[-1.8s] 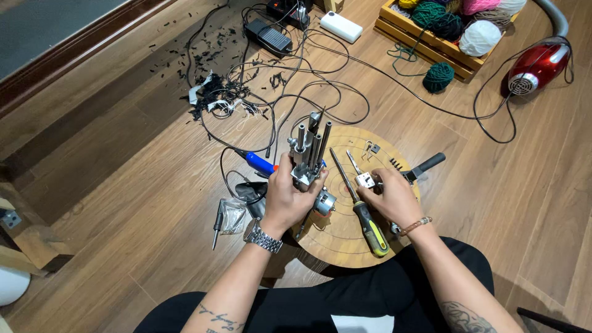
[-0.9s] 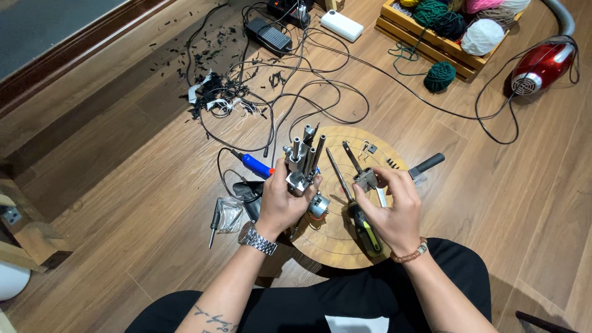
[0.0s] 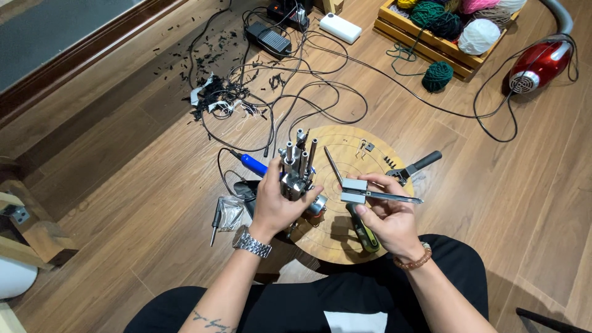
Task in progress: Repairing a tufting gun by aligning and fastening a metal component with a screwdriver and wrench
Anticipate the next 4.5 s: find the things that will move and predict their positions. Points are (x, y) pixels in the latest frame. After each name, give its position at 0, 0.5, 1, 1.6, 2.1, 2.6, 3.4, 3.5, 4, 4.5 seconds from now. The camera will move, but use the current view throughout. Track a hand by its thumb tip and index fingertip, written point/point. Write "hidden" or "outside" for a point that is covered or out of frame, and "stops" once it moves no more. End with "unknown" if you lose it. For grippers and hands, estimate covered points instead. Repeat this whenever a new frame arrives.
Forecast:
metal block with long scissor blade: (357, 191) (360, 198) (363, 209) (363, 210) (363, 213) (352, 205) (350, 204) (350, 205) (351, 207) (354, 223)
left hand: (320, 191)/(295, 163) (334, 222)/(323, 204) (359, 223)/(348, 190) (364, 222)/(353, 193) (365, 224)/(354, 194) (353, 217)/(348, 188) (352, 217)/(346, 186) (354, 218)/(346, 186) (357, 222)/(348, 189) (342, 207)/(364, 209)
right hand: (355, 207)/(362, 178) (358, 213)/(365, 183) (362, 225)/(367, 194) (366, 226)/(363, 194) (365, 229)/(361, 195) (391, 207)/(383, 190) (415, 188)/(398, 209) (417, 189)/(403, 203) (418, 188)/(405, 202) (408, 179)/(397, 195)

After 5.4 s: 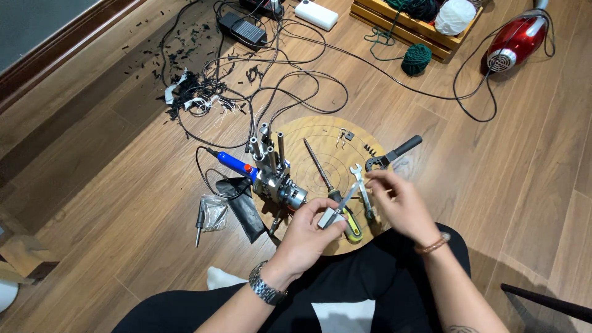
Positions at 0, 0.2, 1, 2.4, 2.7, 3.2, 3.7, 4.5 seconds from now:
metal block with long scissor blade: (330, 217) (332, 215) (336, 209) (339, 208) (335, 202) (337, 188) (336, 191) (331, 192)
yellow and black screwdriver: (339, 202) (345, 210) (417, 211) (431, 229) (434, 231) (437, 240) (440, 245) (436, 243)
left hand: (345, 222)/(340, 209) (347, 219)/(331, 201) (354, 213)/(334, 189) (359, 214)/(342, 189) (354, 207)/(341, 187) (336, 194)/(333, 170) (342, 199)/(339, 175) (339, 199)/(334, 178)
right hand: (371, 184)/(364, 177) (342, 215)/(344, 197) (416, 214)/(402, 199) (429, 235)/(418, 229) (432, 238)/(421, 230) (440, 249)/(424, 237) (443, 253)/(427, 250) (439, 246)/(422, 257)

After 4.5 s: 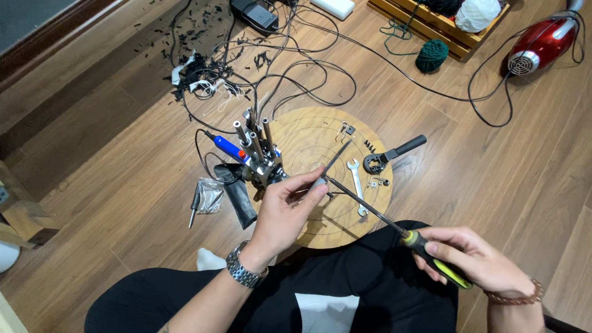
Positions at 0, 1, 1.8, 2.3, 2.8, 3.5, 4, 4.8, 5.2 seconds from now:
metal block with long scissor blade: (319, 182) (314, 178) (313, 175) (316, 180) (317, 185) (317, 186) (316, 187) (310, 188) (302, 192)
yellow and black screwdriver: (414, 240) (414, 222) (405, 209) (405, 210) (400, 209) (388, 210) (381, 212) (379, 213) (391, 194)
left hand: (325, 190)/(324, 169) (323, 183)/(320, 163) (320, 179)/(317, 161) (325, 184)/(321, 164) (326, 190)/(322, 169) (327, 193)/(323, 171) (327, 193)/(323, 171) (319, 193)/(316, 172) (312, 197)/(307, 177)
right hand: (424, 247)/(407, 256) (419, 243)/(417, 212) (404, 224)/(400, 201) (395, 217)/(393, 201) (387, 212)/(387, 200) (375, 213)/(378, 203) (365, 215)/(368, 200) (364, 215)/(363, 202) (382, 194)/(379, 178)

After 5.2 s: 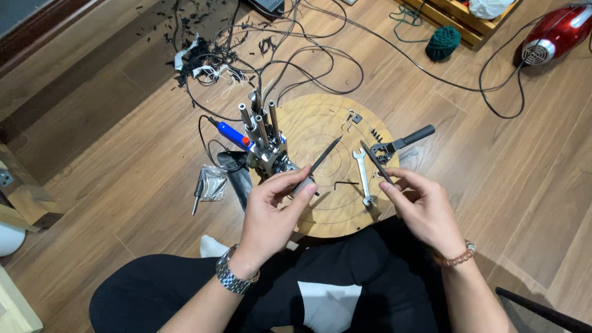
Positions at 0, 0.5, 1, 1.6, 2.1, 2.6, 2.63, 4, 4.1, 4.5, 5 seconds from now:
metal block with long scissor blade: (304, 183) (300, 192) (274, 194) (222, 180) (231, 164) (242, 162) (241, 160) (234, 33) (236, 33) (254, 30) (263, 38)
yellow and black screwdriver: (394, 187) (399, 179) (352, 197) (323, 193) (323, 188) (322, 184) (321, 183) (303, 50) (305, 47) (320, 30) (321, 26)
metal tufting gun with blue handle: (268, 151) (268, 151) (268, 151) (268, 151) (268, 151) (269, 155) (268, 154) (256, 6) (257, 3) outside outside
round wooden stool: (327, 166) (327, 166) (327, 166) (327, 166) (327, 166) (320, 166) (319, 165) (302, 31) (303, 28) (312, 11) (311, 10)
left hand: (314, 188)/(310, 168) (310, 198)/(305, 179) (284, 199)/(278, 179) (217, 179)/(217, 168) (222, 161)/(224, 158) (233, 158)/(234, 156) (232, 156)/(234, 154) (227, 23)/(227, 25) (228, 24)/(229, 26) (248, 23)/(251, 24) (256, 31)/(257, 32)
right hand: (385, 186)/(383, 171) (402, 185)/(394, 170) (342, 160)/(337, 152) (313, 156)/(321, 161) (415, 155)/(422, 160) (391, 148)/(388, 153) (391, 146)/(388, 151) (374, 15)/(364, 33) (374, 8)/(364, 28) outside/(380, 4) (411, 56)/(397, 65)

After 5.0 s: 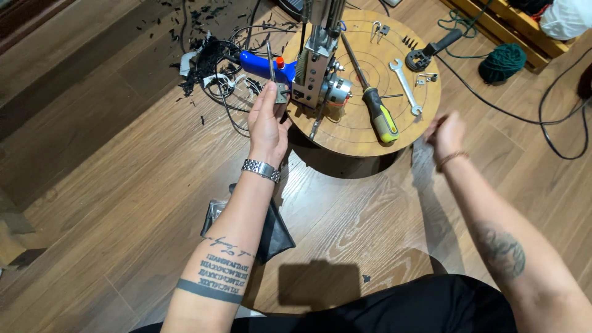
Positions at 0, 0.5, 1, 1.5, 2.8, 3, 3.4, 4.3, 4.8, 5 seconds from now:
metal block with long scissor blade: (279, 93) (274, 96) (274, 99) (275, 99) (245, 237) (240, 244) (229, 262) outside outside outside
yellow and black screwdriver: (373, 100) (373, 100) (373, 100) (361, 95) outside outside outside stops
metal tufting gun with blue handle: (317, 63) (317, 63) (317, 63) (306, 58) (283, 268) (282, 281) (288, 298) stops
round wooden stool: (363, 82) (363, 82) (363, 82) (353, 81) (349, 276) (348, 286) (355, 299) stops
left hand: (272, 86)/(272, 83) (268, 91)/(268, 87) (268, 93)/(267, 92) (267, 94)/(266, 91) (238, 235)/(240, 223) (232, 241)/(235, 230) (221, 258)/(224, 252) outside outside outside/(317, 331)
right hand: (450, 113)/(432, 120) (335, 176)/(343, 180) (392, 153)/(389, 153) (413, 92)/(408, 103) (406, 275)/(419, 294) (405, 288)/(414, 304) (408, 308)/(416, 318) (383, 314)/(381, 314) (369, 324)/(360, 316) (373, 332)/(363, 321)

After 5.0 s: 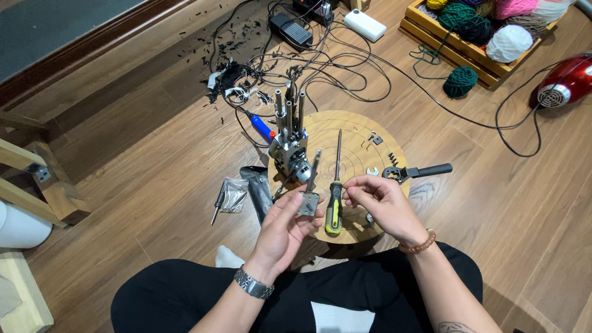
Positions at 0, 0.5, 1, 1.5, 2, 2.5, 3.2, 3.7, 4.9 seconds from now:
metal block with long scissor blade: (308, 203) (317, 203) (320, 215) (323, 203) (329, 188) (329, 192) (321, 197) (320, 198) (312, 196)
left hand: (298, 197)/(309, 187) (325, 214)/(334, 197) (334, 230)/(326, 205) (327, 212)/(328, 195) (339, 206)/(354, 192) (335, 198)/(338, 179) (322, 196)/(327, 185) (324, 198)/(326, 187) (321, 195)/(322, 190)
right hand: (350, 191)/(343, 186) (352, 202)/(347, 191) (348, 199)/(345, 205) (346, 194)/(339, 196) (350, 190)/(342, 183) (345, 192)/(340, 187) (344, 195)/(339, 192) (348, 193)/(341, 194) (344, 202)/(343, 193)

